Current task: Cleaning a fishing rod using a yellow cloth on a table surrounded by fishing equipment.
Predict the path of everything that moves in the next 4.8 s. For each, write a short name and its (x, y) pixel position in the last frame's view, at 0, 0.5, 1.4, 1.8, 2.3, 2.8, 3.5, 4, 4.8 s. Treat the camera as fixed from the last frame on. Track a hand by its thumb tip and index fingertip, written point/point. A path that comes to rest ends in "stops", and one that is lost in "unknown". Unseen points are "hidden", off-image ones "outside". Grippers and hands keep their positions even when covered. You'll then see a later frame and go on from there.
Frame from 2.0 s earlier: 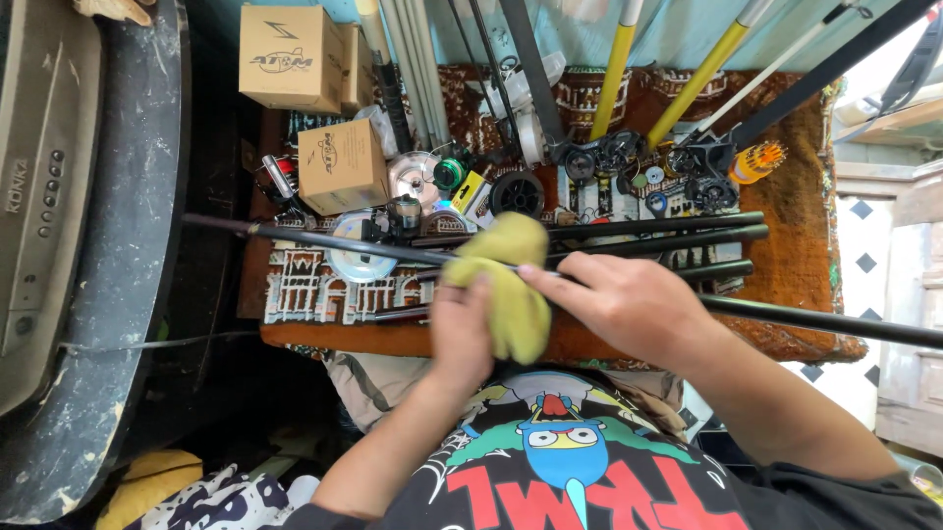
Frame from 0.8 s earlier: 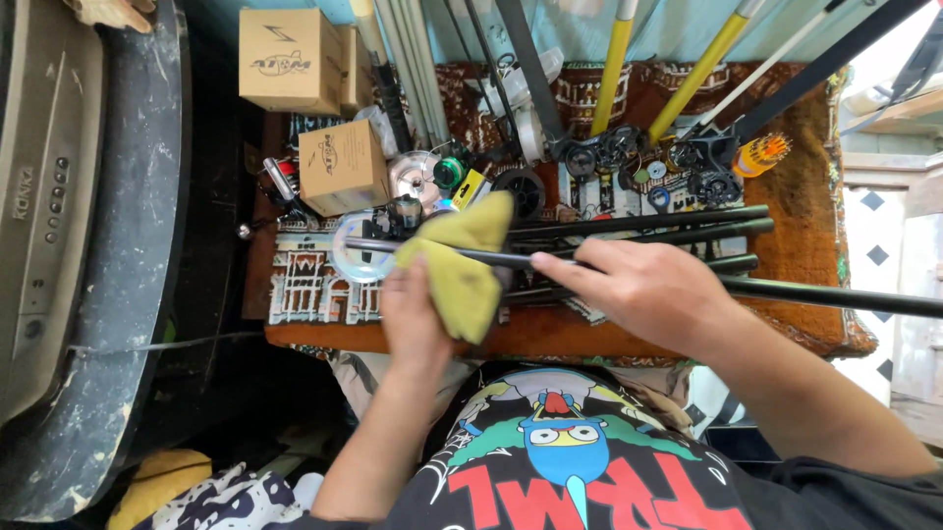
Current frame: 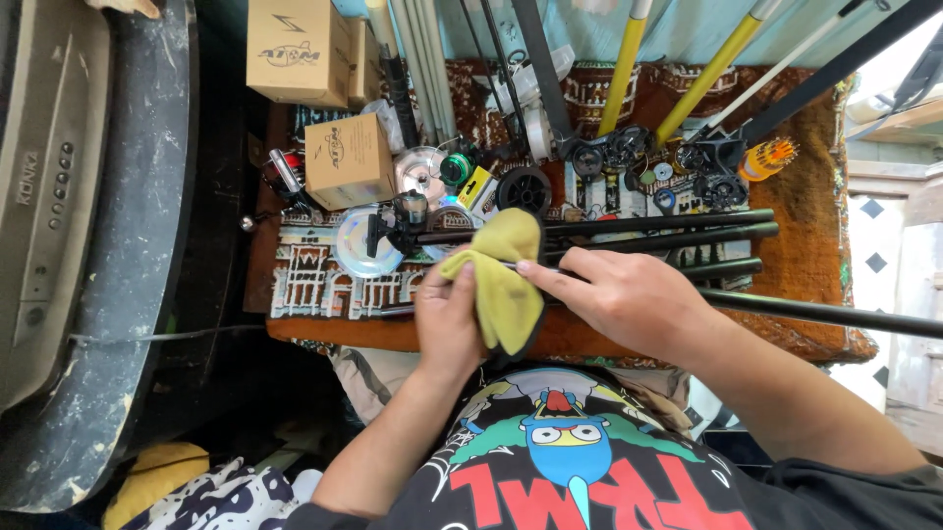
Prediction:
yellow cleaning cloth: (502, 280) (488, 268) (521, 270) (530, 276) (524, 287) (490, 267) (520, 267) (503, 275) (458, 256)
black telescopic fishing rod: (693, 294) (637, 282) (561, 275) (557, 281) (600, 283) (642, 279) (691, 277) (712, 278) (621, 271)
left hand: (473, 260)/(472, 248) (443, 257)/(445, 258) (485, 268)/(476, 253) (505, 276)/(493, 267) (498, 276)/(490, 271) (454, 249)/(456, 239) (492, 258)/(490, 250) (474, 255)/(475, 238) (408, 245)/(417, 245)
right hand: (562, 286)/(524, 267) (568, 281)/(527, 264) (582, 289)/(541, 274) (583, 294)/(540, 279) (587, 292)/(545, 273) (593, 285)/(546, 259) (575, 275)/(527, 257) (572, 272)/(533, 254) (599, 278)/(557, 258)

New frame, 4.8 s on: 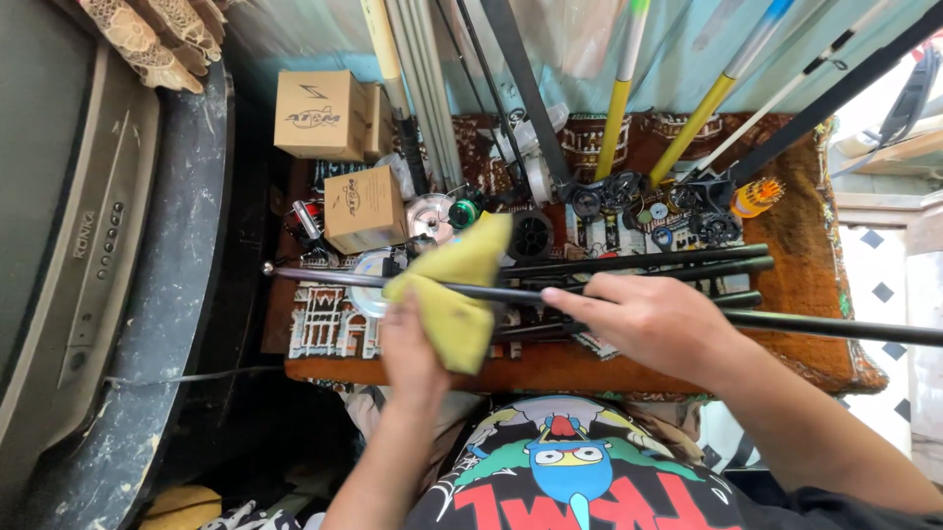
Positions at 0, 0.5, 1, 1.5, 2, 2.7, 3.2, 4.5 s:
yellow cleaning cloth: (457, 294) (458, 303) (528, 314) (527, 306) (481, 281) (530, 316) (541, 312) (437, 296)
black telescopic fishing rod: (607, 305) (566, 299) (585, 308) (625, 309) (642, 304) (685, 314) (697, 316) (537, 296)
left hand: (410, 285)/(418, 285) (426, 280)/(433, 273) (506, 302)/(501, 298) (496, 290)/(490, 286) (437, 273)/(439, 265) (507, 302)/(495, 277) (523, 315)/(491, 263) (405, 282)/(411, 271)
right hand: (588, 312)/(547, 295) (581, 309)/(539, 292) (555, 313)/(515, 297) (565, 311)/(521, 293) (581, 303)/(539, 286) (560, 308)/(524, 294) (545, 309)/(528, 276) (576, 306)/(552, 287)

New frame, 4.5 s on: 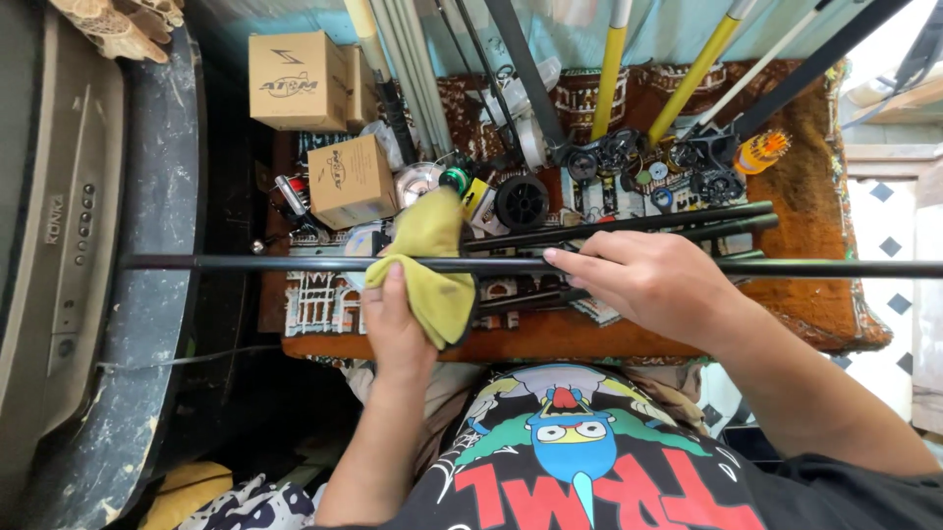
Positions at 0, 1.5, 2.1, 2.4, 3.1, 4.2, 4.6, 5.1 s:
yellow cleaning cloth: (430, 269) (542, 276) (544, 278) (472, 269) (558, 282) (531, 283) (447, 272) (403, 266)
black telescopic fishing rod: (533, 265) (558, 267) (604, 265) (616, 257) (682, 265) (738, 260) (696, 256) (611, 252)
left hand: (396, 257)/(402, 245) (536, 275)/(521, 252) (541, 274)/(530, 260) (451, 253)/(451, 258) (538, 281)/(521, 253) (532, 292)/(517, 260) (413, 259)/(412, 253) (362, 243)/(372, 245)
right hand: (575, 273)/(549, 254) (591, 282)/(578, 256) (581, 273)/(572, 252) (612, 264)/(608, 247) (573, 270)/(560, 250) (545, 275)/(541, 263) (573, 257)/(562, 238) (587, 258)/(581, 234)

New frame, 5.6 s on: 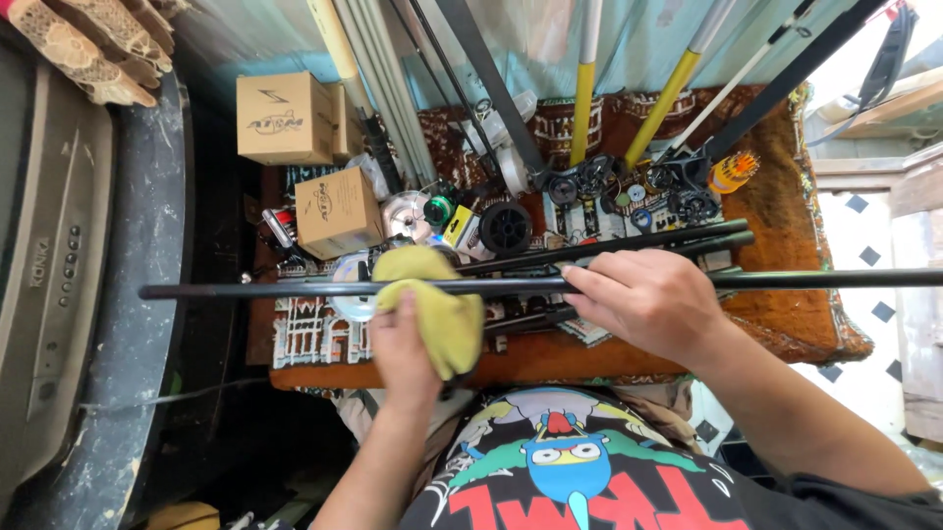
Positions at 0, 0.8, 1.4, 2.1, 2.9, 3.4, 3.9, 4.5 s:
yellow cleaning cloth: (435, 309) (515, 303) (489, 299) (490, 297) (528, 303) (525, 309) (505, 308) (441, 300)
black telescopic fishing rod: (542, 286) (543, 290) (579, 281) (647, 280) (684, 282) (708, 283) (618, 288) (550, 283)
left hand: (406, 286)/(409, 288) (501, 295)/(489, 275) (477, 284)/(471, 278) (462, 290)/(452, 277) (511, 306)/(495, 280) (527, 318)/(508, 290) (497, 291)/(480, 275) (404, 285)/(409, 285)
right hand: (570, 290)/(566, 270) (581, 295)/(575, 276) (570, 286)/(560, 268) (571, 285)/(562, 268) (544, 300)/(535, 281) (534, 306)/(526, 291) (531, 302)/(524, 280) (575, 282)/(568, 265)

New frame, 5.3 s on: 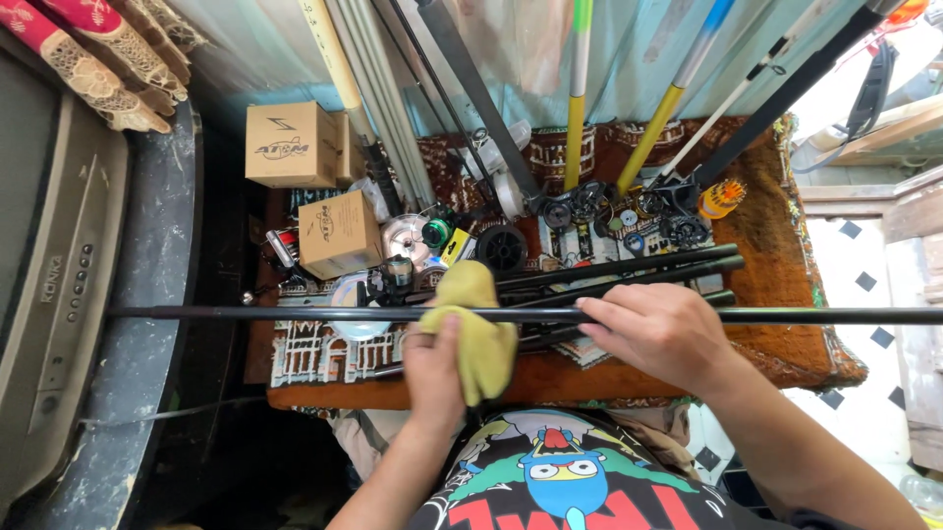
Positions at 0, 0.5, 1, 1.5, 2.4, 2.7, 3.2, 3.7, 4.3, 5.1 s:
yellow cleaning cloth: (474, 330) (515, 339) (534, 331) (540, 326) (531, 332) (475, 325) (514, 334) (410, 319) (512, 326) (463, 326)
black telescopic fishing rod: (530, 315) (531, 315) (548, 321) (572, 315) (632, 318) (643, 312) (664, 312) (594, 300) (530, 318) (531, 308)
left hand: (454, 311)/(450, 308) (504, 319)/(493, 301) (532, 330)/(516, 306) (520, 327)/(503, 300) (509, 332)/(495, 309) (461, 305)/(457, 299) (505, 327)/(493, 304) (393, 299)/(396, 301) (510, 320)/(504, 322) (443, 309)/(443, 316)
right hand: (587, 323)/(584, 305) (570, 321)/(564, 300) (544, 324)/(534, 306) (555, 319)/(546, 302) (539, 327)/(531, 307) (543, 314)/(539, 301) (524, 327)/(518, 310) (561, 305)/(552, 285) (532, 325)/(529, 308) (576, 315)/(572, 296)

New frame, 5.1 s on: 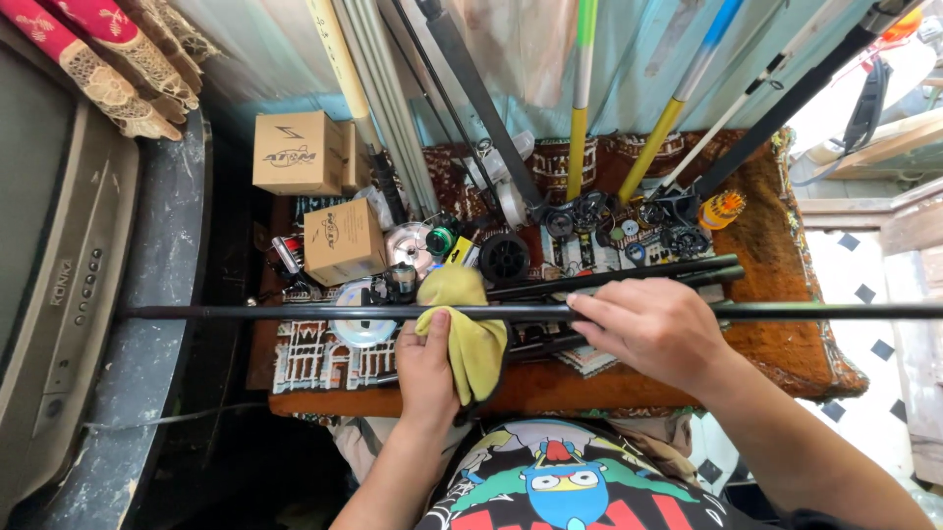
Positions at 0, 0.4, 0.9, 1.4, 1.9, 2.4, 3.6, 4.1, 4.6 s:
yellow cleaning cloth: (466, 330) (519, 325) (524, 331) (536, 331) (515, 332) (519, 328) (504, 332) (486, 338) (510, 350)
black telescopic fishing rod: (533, 312) (535, 311) (543, 315) (537, 318) (534, 315) (540, 316) (580, 313) (598, 310) (637, 308)
left hand: (446, 313)/(446, 320) (505, 310)/(497, 296) (524, 321)/(511, 305) (530, 319)/(525, 306) (515, 321)/(504, 303) (536, 328)/(515, 308) (509, 325)/(494, 305) (472, 321)/(460, 306) (518, 347)/(495, 314)
right hand: (578, 320)/(574, 301) (574, 316)/(568, 299) (543, 322)/(535, 305) (590, 324)/(580, 310) (584, 316)/(575, 302) (559, 322)/(544, 308) (530, 317)/(522, 301) (520, 316)/(513, 304) (522, 309)/(519, 298)

